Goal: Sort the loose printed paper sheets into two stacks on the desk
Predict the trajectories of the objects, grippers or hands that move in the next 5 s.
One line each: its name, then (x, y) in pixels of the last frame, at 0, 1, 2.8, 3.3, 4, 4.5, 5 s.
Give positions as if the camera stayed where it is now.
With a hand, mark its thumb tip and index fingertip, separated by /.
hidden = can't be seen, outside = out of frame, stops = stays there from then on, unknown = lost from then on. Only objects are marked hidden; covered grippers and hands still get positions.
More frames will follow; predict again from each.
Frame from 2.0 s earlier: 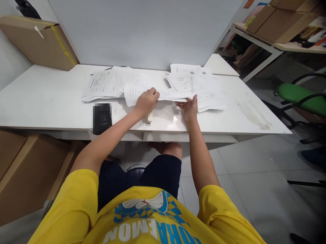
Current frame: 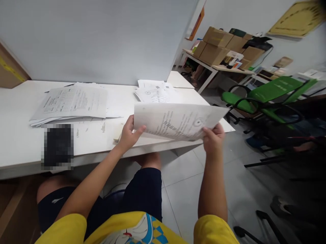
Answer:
printed certificate sheets with round emblem: (176, 122) (144, 176) (174, 95) (163, 107) (160, 108) stops
printed form sheets with table: (74, 102) (74, 102) (74, 102) (77, 106) (68, 98) (56, 180) (72, 185)
left hand: (145, 124)/(142, 116) (120, 186)/(123, 186) (117, 154)/(122, 139) (87, 118)/(90, 112) (64, 103)/(66, 101) (84, 208)/(95, 200) (90, 216)/(78, 207)
right hand: (202, 127)/(206, 121) (180, 173)/(179, 165) (196, 118)/(195, 113) (173, 120)/(186, 118) (173, 122)/(183, 116) (125, 173)/(110, 174) (120, 180)/(121, 174)

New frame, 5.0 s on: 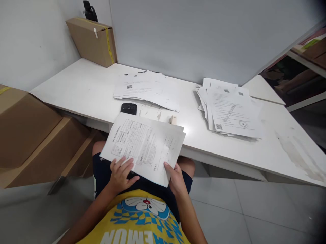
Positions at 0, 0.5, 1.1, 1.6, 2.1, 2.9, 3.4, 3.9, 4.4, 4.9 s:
printed form sheets with table: (144, 146) (162, 168) (185, 173) (196, 169) (205, 163) (208, 161) (217, 141) (225, 125) (232, 112) (232, 112)
left hand: (136, 173)/(133, 162) (127, 155)/(129, 157) (150, 156)/(150, 152) (160, 152)/(160, 142) (165, 140)/(175, 133) (173, 138)/(179, 128) (165, 139)/(168, 127) (104, 155)/(102, 149) (110, 141)/(110, 138) (110, 141)/(111, 139)
right hand: (165, 161)/(163, 156) (187, 180)/(183, 177) (211, 192)/(207, 194) (228, 188)/(227, 185) (234, 182)/(234, 179) (248, 179)/(246, 179) unknown

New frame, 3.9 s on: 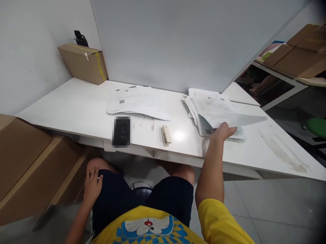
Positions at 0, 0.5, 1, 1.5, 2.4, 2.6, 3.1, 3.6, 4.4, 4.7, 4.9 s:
printed form sheets with table: (215, 130) (218, 117) stops
small paper slips with QR code: (133, 102) (133, 102) (131, 103) (136, 103) (136, 101) (135, 102) (134, 101) (164, 141) (186, 164) (188, 169) (189, 166)
left hand: (100, 174)/(97, 167) (106, 157)/(106, 154) (106, 157)/(107, 155) (106, 157)/(108, 155) (110, 155)/(112, 154) (109, 154)/(110, 153) (104, 156)/(107, 153) (138, 146)/(134, 132) (161, 155)/(156, 143) (162, 161)/(160, 149) (164, 161)/(162, 147)

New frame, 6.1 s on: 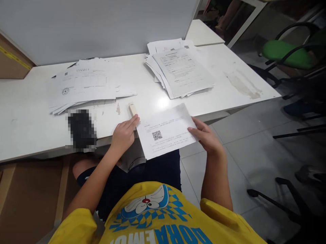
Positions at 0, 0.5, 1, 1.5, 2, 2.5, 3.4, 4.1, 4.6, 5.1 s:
small paper slips with QR code: (167, 131) (190, 73) (177, 68) (170, 62) stops
invoice sheets with round stamp: (83, 83) (83, 83) (83, 83) (83, 83) (82, 92) (71, 81) outside (68, 138) (83, 138) (79, 135)
left hand: (128, 130)/(140, 119) (128, 140)/(129, 126) (98, 170)/(105, 162) (94, 116)/(97, 106) (93, 107)/(97, 99) (63, 99)/(66, 91) outside (88, 160)/(97, 143) (105, 159)/(115, 147) (73, 158)/(71, 145)
right hand: (189, 127)/(186, 116) (199, 83)/(206, 78) (180, 83)/(190, 77) (185, 86)/(193, 80) (182, 86)/(188, 82) (187, 88)/(189, 83) (98, 98)/(101, 103) (122, 147)/(120, 137) (120, 140)/(126, 134) (121, 142)/(125, 131)

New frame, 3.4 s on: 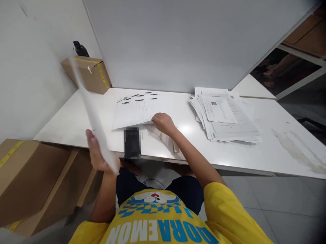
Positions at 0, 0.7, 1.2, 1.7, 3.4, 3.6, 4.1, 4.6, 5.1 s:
invoice sheets with round stamp: (93, 115) (133, 146) (139, 148) (140, 147) (255, 178) (210, 177) (200, 179) (209, 181) (210, 179)
left hand: (101, 144)/(96, 125) (132, 165)/(143, 154) (145, 169)/(154, 162) (128, 160)/(130, 151) (192, 164)/(188, 166) (175, 171)/(172, 171) (168, 182)/(169, 176) (171, 179)/(172, 174) (175, 158)/(182, 147)
right hand: (154, 120)/(153, 124) (164, 167)/(164, 158) (165, 160)/(166, 156) (163, 161)/(165, 152) unknown

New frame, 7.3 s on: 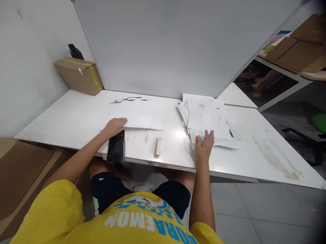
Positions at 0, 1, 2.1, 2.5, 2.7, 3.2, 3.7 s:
white sheets with black edge marks: (132, 113) (133, 112) (143, 107) (142, 105) (138, 106) (132, 109) (130, 109)
left hand: (122, 126)/(128, 121) (134, 125)/(138, 114) (136, 106)/(139, 105) (134, 114)/(137, 109) (132, 116)/(135, 112) (129, 122)/(133, 116) (131, 121)/(134, 114)
right hand: (197, 137)/(204, 130) (180, 132)/(179, 127) (182, 131)/(179, 129) stops

